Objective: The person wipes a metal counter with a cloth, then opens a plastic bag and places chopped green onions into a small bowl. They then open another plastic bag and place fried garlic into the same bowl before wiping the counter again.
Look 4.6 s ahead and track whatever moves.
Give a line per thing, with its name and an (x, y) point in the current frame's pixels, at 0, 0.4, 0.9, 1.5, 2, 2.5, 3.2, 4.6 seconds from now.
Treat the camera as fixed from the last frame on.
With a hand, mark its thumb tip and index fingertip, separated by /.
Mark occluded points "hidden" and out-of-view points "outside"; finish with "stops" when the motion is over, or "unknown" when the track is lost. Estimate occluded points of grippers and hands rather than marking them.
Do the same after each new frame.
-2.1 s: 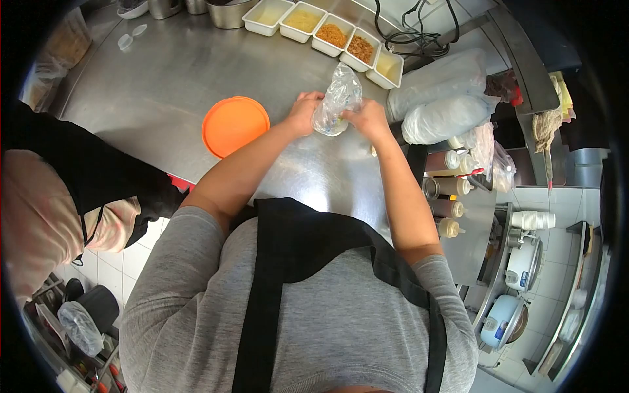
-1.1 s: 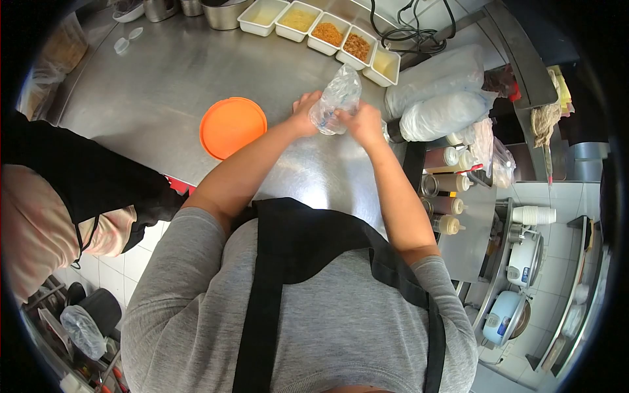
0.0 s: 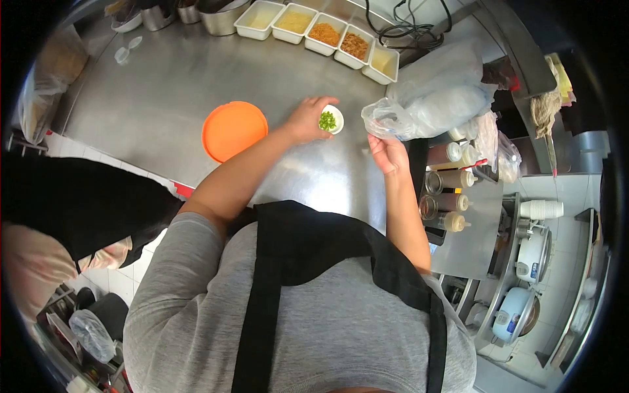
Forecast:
clear plastic green onion bag: (385, 119) (402, 177) (402, 193) (417, 218) (364, 267) (358, 251) (373, 258) (343, 242)
small white bowl of green onions: (330, 120) (365, 102) (372, 92) stops
left hand: (329, 136)/(336, 102) (368, 115)/(366, 90) (347, 101)/(338, 72) (328, 118)/(323, 88) (366, 198)/(376, 165) (374, 217)/(379, 193) (374, 273)/(389, 257) (335, 252)/(340, 246)
right hand: (378, 127)/(380, 116) (394, 179)/(392, 170) (398, 193)/(396, 185) (412, 217)/(411, 208) (359, 273)/(361, 265) (353, 252)/(354, 246) (364, 249)/(361, 239) (355, 290)/(358, 275)

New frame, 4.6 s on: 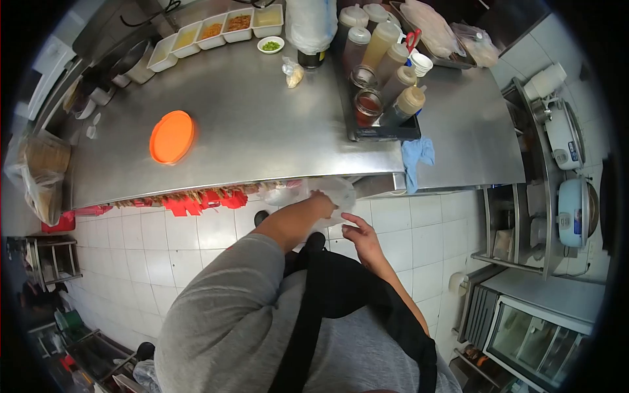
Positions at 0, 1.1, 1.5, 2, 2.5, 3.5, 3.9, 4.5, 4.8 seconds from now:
clear plastic garlic bag: (292, 73) (292, 73) (292, 73) (292, 73) (292, 73) (274, 75) (235, 111) (211, 138) (216, 136)
small white bowl for garlic: hidden hidden hidden hidden hidden (362, 97) (255, 106) stops
left hand: (327, 208)/(332, 201) (209, 86)/(210, 83) (226, 52)/(227, 49) (253, 53)/(250, 44) (239, 61)/(241, 60) (257, 71)/(260, 71) (217, 106)/(222, 105) (211, 131)/(210, 112) (202, 139)/(200, 129)
right hand: (343, 233)/(343, 216) (274, 53)/(280, 51) (279, 49)/(281, 51) (271, 38)/(274, 34) (391, 10)/(398, 6) (368, 108)/(373, 96) (246, 109)/(246, 101) (215, 133)/(220, 128) (237, 127)/(241, 125)

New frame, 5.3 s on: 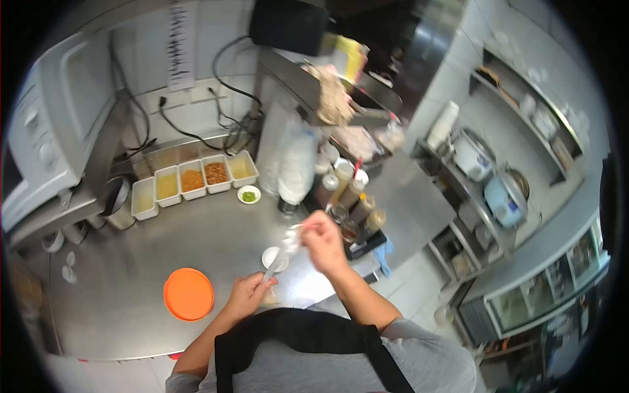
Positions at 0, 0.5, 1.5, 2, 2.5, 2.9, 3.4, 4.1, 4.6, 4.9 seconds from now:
clear plastic garlic bag: (277, 267) (226, 252) (268, 265) (273, 270) (276, 286) (281, 274) (284, 241) (281, 248) (282, 257) (279, 259)
left hand: (269, 283)/(272, 282) (237, 269)/(234, 272) (264, 261)/(262, 255) (240, 275)/(246, 272) (267, 283)/(265, 280) (264, 272)/(261, 264) (268, 238)/(268, 234) (270, 242)/(270, 235) (265, 252)/(267, 246) (264, 248)/(264, 244)
right hand: (300, 230)/(303, 229) (252, 277)/(252, 268) (265, 254)/(269, 243) (289, 264)/(289, 257) (288, 272)/(287, 268) (286, 264)/(281, 257) (301, 238)/(291, 239) (293, 247)/(286, 233) (297, 251)/(292, 242) (297, 255)/(288, 248)

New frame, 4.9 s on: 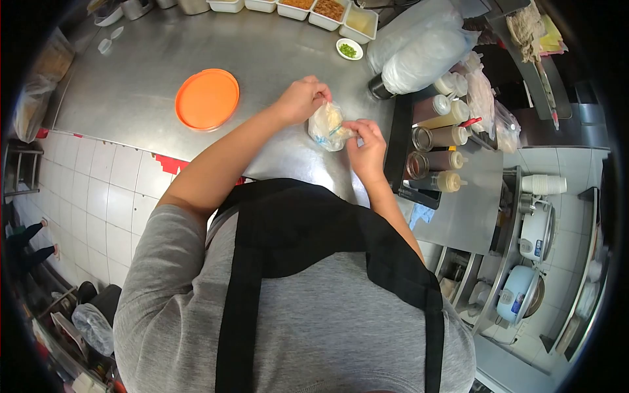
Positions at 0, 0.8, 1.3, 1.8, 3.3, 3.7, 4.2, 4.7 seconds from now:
clear plastic garlic bag: (329, 127) (330, 121) (334, 130) (350, 123) (403, 168) (395, 187) (399, 196) (400, 194)
small white bowl for garlic: (323, 129) (323, 129) (327, 128) (328, 123) (321, 44) stops
left hand: (324, 103)/(327, 99) (314, 112)/(326, 92) (331, 141)/(337, 95) (328, 139)/(335, 97) (304, 115)/(320, 107) (312, 140)/(321, 138) (325, 152)/(331, 145) (318, 148)/(323, 143)
right hand: (351, 137)/(349, 122) (343, 123)/(344, 110) (349, 130)/(350, 121) (358, 123)/(359, 111) (410, 167)/(398, 156) (399, 185)/(390, 174) (406, 192)/(395, 182) (406, 191)/(396, 180)

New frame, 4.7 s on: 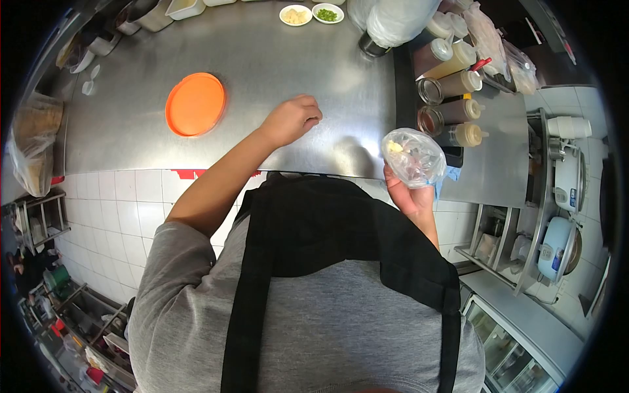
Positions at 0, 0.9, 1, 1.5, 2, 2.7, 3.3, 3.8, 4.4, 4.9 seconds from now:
clear plastic garlic bag: (414, 157) (406, 136) (405, 138) (408, 141) (416, 139) (396, 216) (394, 116) (293, 13) (312, 6) (403, 152)
left hand: (315, 124)/(319, 118) (326, 123)/(327, 120) (325, 119)/(326, 116) (298, 7)/(296, 6) (295, 5)/(297, 2) (306, 19)/(331, 6) (287, 141)/(292, 127) (184, 140)/(181, 125) (270, 18)/(281, 28) (272, 13)/(286, 24)
right hand: (419, 153)/(406, 143) (409, 134)/(402, 122) (408, 135)/(400, 123) (411, 139)/(403, 128) (422, 137)/(412, 126) (402, 215)/(397, 206) (400, 116)/(390, 100) (309, 3)/outside (322, 5)/outside (402, 142)/(397, 125)

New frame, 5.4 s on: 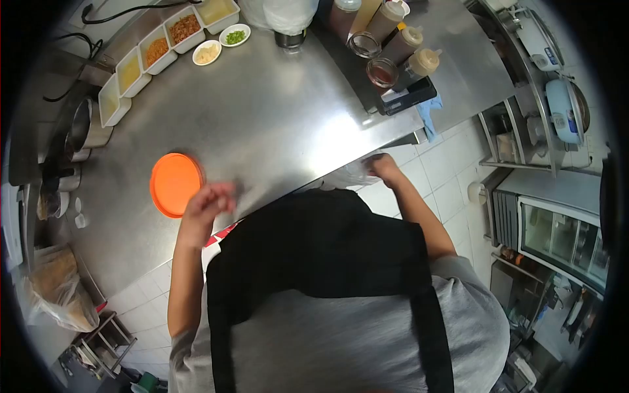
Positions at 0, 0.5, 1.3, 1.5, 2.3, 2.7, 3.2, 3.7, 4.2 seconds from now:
blue cloth: (429, 113) (429, 113) (429, 113) (429, 113) (457, 141) (430, 188) (226, 107) (423, 197) (463, 111)
left hand: (226, 201)/(230, 188) (259, 281)/(257, 277) (342, 169)/(325, 132) (424, 206)/(439, 186) (443, 165)/(450, 157) (421, 180)/(422, 169) (228, 117)/(207, 106) (416, 205)/(428, 175) (205, 190)/(200, 184)
right hand: (369, 165)/(364, 161) (356, 165)/(354, 159) (421, 200)/(423, 192) (423, 235)/(425, 232) (445, 164)/(432, 162) (423, 205)/(419, 196) (438, 202)/(436, 189) (428, 181)/(415, 168) (475, 106)/(472, 99)

